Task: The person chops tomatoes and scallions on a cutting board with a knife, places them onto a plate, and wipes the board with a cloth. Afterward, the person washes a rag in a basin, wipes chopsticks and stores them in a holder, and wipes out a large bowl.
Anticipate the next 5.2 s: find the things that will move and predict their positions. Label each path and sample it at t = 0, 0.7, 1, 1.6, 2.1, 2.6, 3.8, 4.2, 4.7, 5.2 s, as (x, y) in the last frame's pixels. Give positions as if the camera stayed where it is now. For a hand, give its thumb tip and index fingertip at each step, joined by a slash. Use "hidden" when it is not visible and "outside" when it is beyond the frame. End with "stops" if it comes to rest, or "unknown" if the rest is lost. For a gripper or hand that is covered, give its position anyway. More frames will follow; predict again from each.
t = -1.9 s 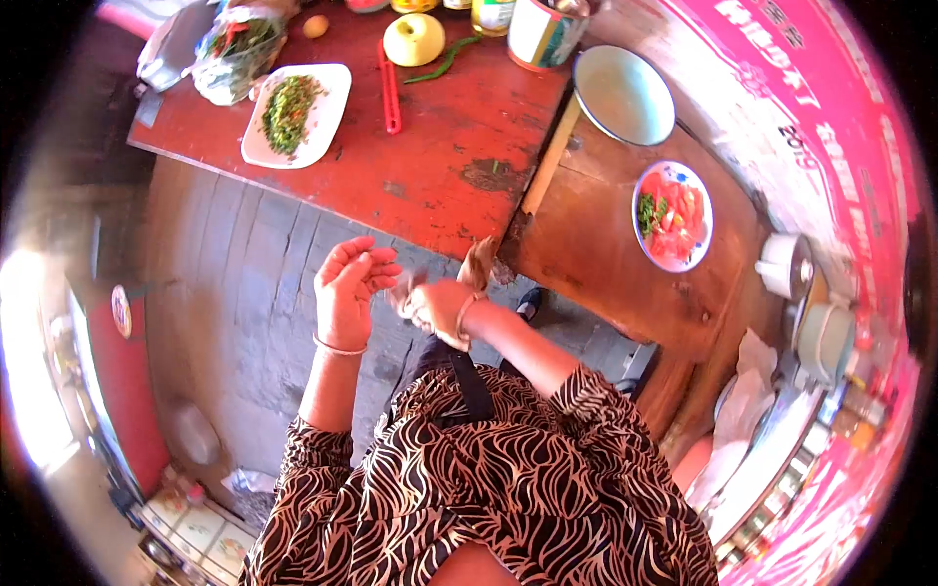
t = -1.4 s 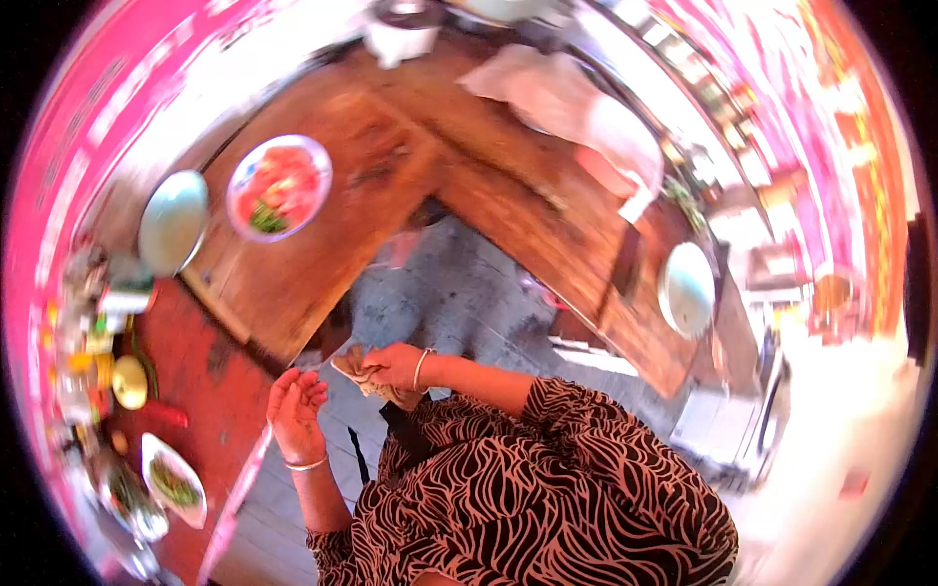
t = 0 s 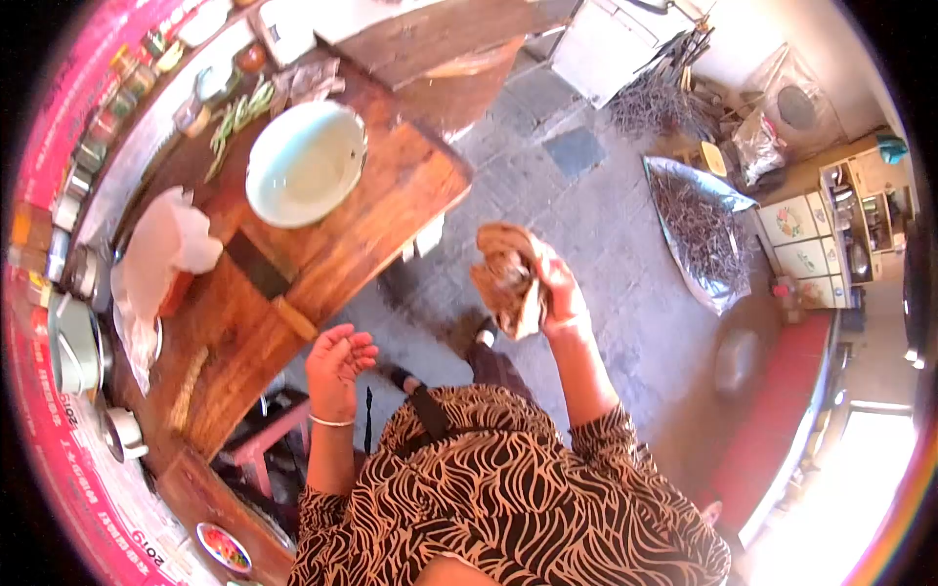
brown cloth rag: (509, 278) (623, 153) (631, 100) (648, 47) outside outside outside outside stops
left hand: (342, 340)/(348, 329) (510, 171)/(509, 171) (538, 98)/(538, 99) (583, 31)/(581, 34) (571, 4)/(570, 7) outside outside outside outside outside
right hand: (543, 258)/(515, 236) (629, 146)/(624, 141) (640, 99)/(636, 94) (654, 45)/(649, 45) outside outside outside outside stops

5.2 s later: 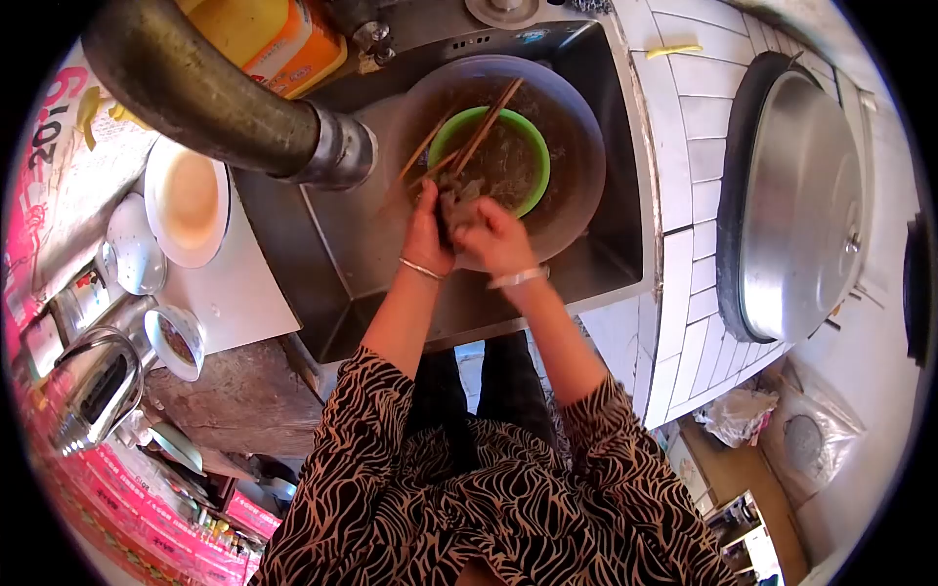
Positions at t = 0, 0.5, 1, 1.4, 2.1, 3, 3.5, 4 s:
brown cloth rag: (460, 207) (467, 211) (478, 196) (457, 219) (485, 214) (504, 216) (517, 215) (537, 201)
bunch of wooden chopsticks: (472, 141) (472, 141) (472, 141) (472, 141) (472, 141) (491, 165) (513, 155) (525, 178)
left hand: (437, 179)/(465, 177) (455, 202)/(481, 199) (450, 203)/(458, 199) (453, 184)/(470, 175) (454, 206)/(468, 203) (427, 177)/(427, 150) (465, 194)/(460, 174) (466, 215)/(463, 213)
right hand: (461, 227)/(459, 212) (457, 196)/(473, 203) (501, 162)/(514, 156) (444, 233)/(456, 221) (507, 172)/(517, 179) (497, 228)/(511, 234) (503, 236)/(518, 237) (536, 214)/(540, 185)

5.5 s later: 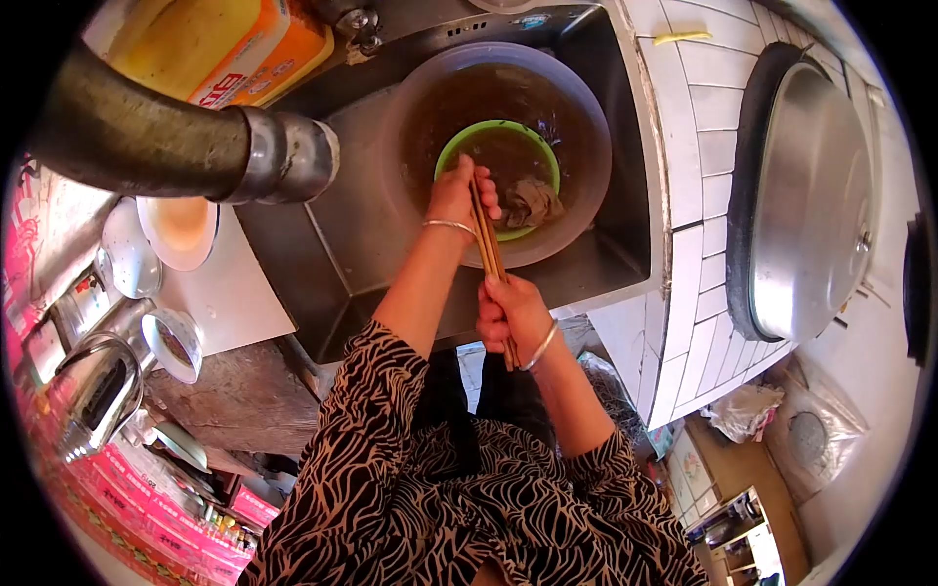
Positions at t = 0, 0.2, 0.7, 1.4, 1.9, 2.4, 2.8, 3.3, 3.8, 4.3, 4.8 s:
brown cloth rag: (529, 202) (529, 202) (529, 202) (529, 202) (529, 202) (503, 196) (478, 211) (476, 204) (500, 198) (496, 226) (471, 225)
bunch of wooden chopsticks: (491, 264) (500, 238) (496, 235) (489, 261) (725, 212) (728, 202) stops
left hand: (470, 157)/(486, 175) (496, 186)/(503, 199) (495, 191)/(503, 196) (478, 166)/(483, 169) (454, 175)/(449, 169) (467, 192)/(464, 198) (465, 183)/(479, 173) (467, 190)/(485, 176) (475, 201)/(494, 183) (469, 189)/(493, 173) (449, 175)/(486, 161)
right hand: (489, 272)/(490, 294) (493, 226)/(493, 243) (493, 246)/(489, 265) (493, 269)/(493, 291) (704, 244)/(718, 237) (506, 201)/(515, 179) (468, 222)/(485, 206) (481, 188)/(477, 161) (503, 161)/(495, 146) (488, 181)/(475, 163) (459, 227)/(458, 192)

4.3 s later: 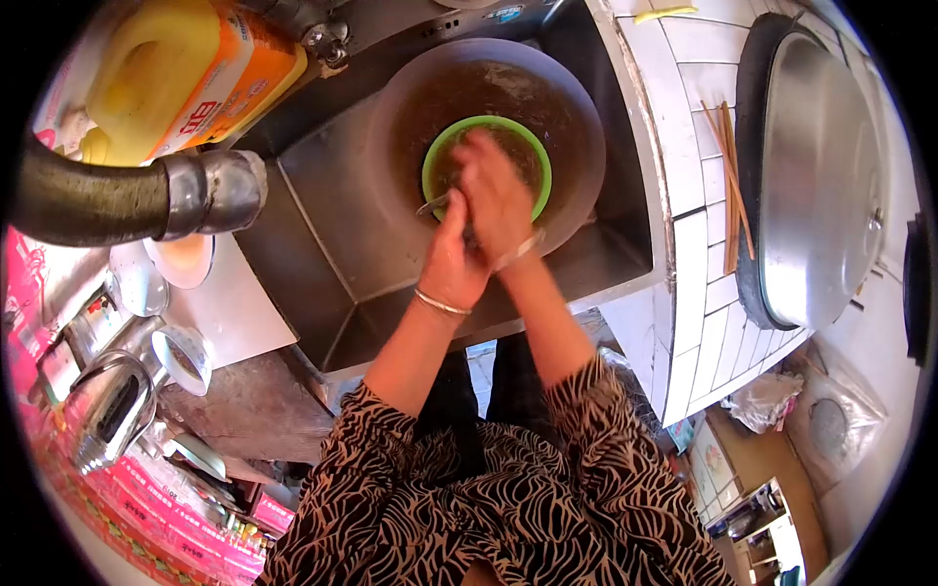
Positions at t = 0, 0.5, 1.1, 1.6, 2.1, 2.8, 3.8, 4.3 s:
brown cloth rag: (469, 227) (442, 228) (441, 259) (459, 248) (477, 239) (470, 238) (596, 379) (476, 171)
left hand: (451, 191)/(478, 172) (430, 178)/(469, 160) (435, 167)/(485, 206) (460, 195)/(471, 201) (462, 197)/(488, 203) (464, 251)/(469, 243) (386, 238)/(383, 216) (434, 240)/(436, 206)
right hand: (469, 181)/(456, 164) (441, 230)/(440, 194) (433, 277)/(444, 233) (443, 241)/(451, 229) (501, 178)/(483, 200) (497, 235)/(486, 205) (782, 227)/(830, 155) (490, 220)/(499, 214)

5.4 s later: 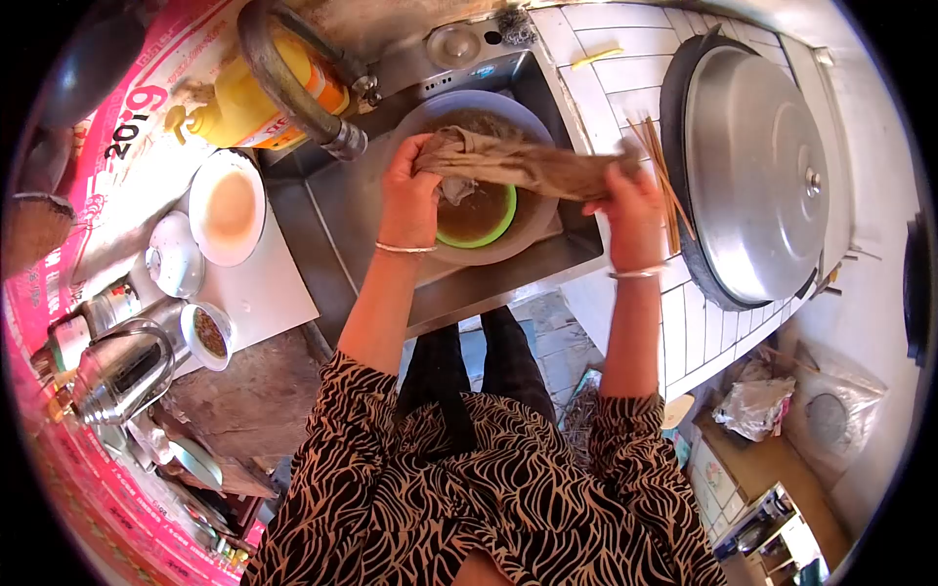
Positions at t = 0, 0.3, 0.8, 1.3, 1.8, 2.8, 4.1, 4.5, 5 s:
brown cloth rag: (520, 164) (478, 170) (469, 189) (453, 214) (473, 211) (480, 244) (490, 289) hidden hidden
left hand: (444, 164)/(443, 138) (468, 172)/(471, 129) (422, 208)/(430, 183) (426, 186)/(472, 192) (477, 229)/(458, 212) (474, 254)/(465, 242) (479, 329)/(492, 353) (523, 379)/(526, 366) (528, 326)/(521, 297)
right hand: (609, 169)/(602, 159) (506, 212)/(526, 176) (506, 182)/(487, 155) (471, 183)/(455, 174) (460, 191)/(487, 191) (485, 239)/(487, 229) (520, 280)/(343, 236) (452, 357)/(434, 360) (390, 261)/(402, 285)

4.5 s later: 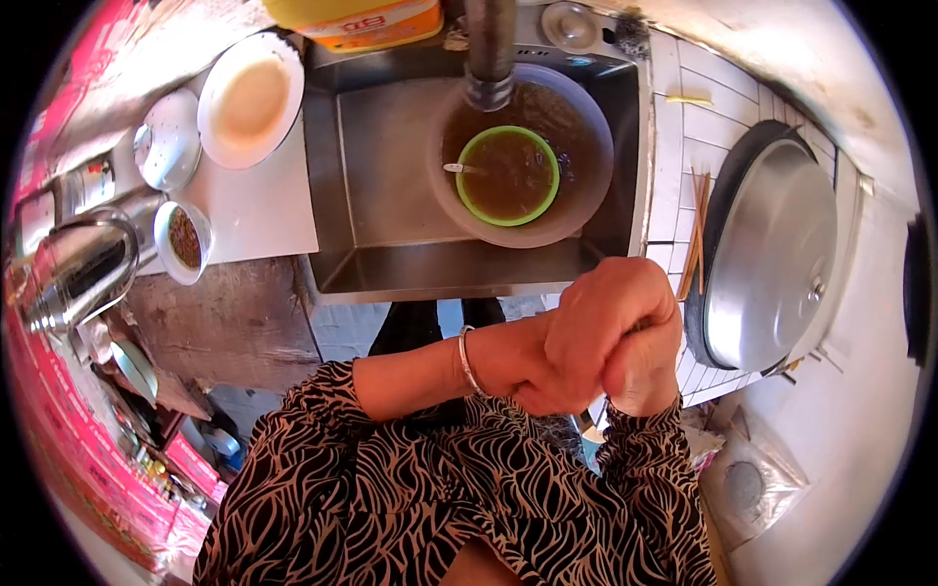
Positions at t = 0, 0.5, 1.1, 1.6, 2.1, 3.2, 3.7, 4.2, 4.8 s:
left hand: (603, 400)/(602, 387) (601, 345)/(601, 315) (585, 291)/(575, 282) (575, 277)/(573, 272) (573, 265)/(570, 259) (552, 244)/(535, 229) (541, 240)/(526, 227) (529, 242)/(517, 228) (503, 288)/(479, 257)
right hand: (624, 392)/(579, 383) (531, 249)/(526, 277) (531, 208)/(523, 236) (561, 188)/(542, 215) (585, 174)/(564, 202) (596, 168)/(573, 191) (589, 171)/(564, 190) (564, 171)/(542, 190) (519, 238)/(519, 219)

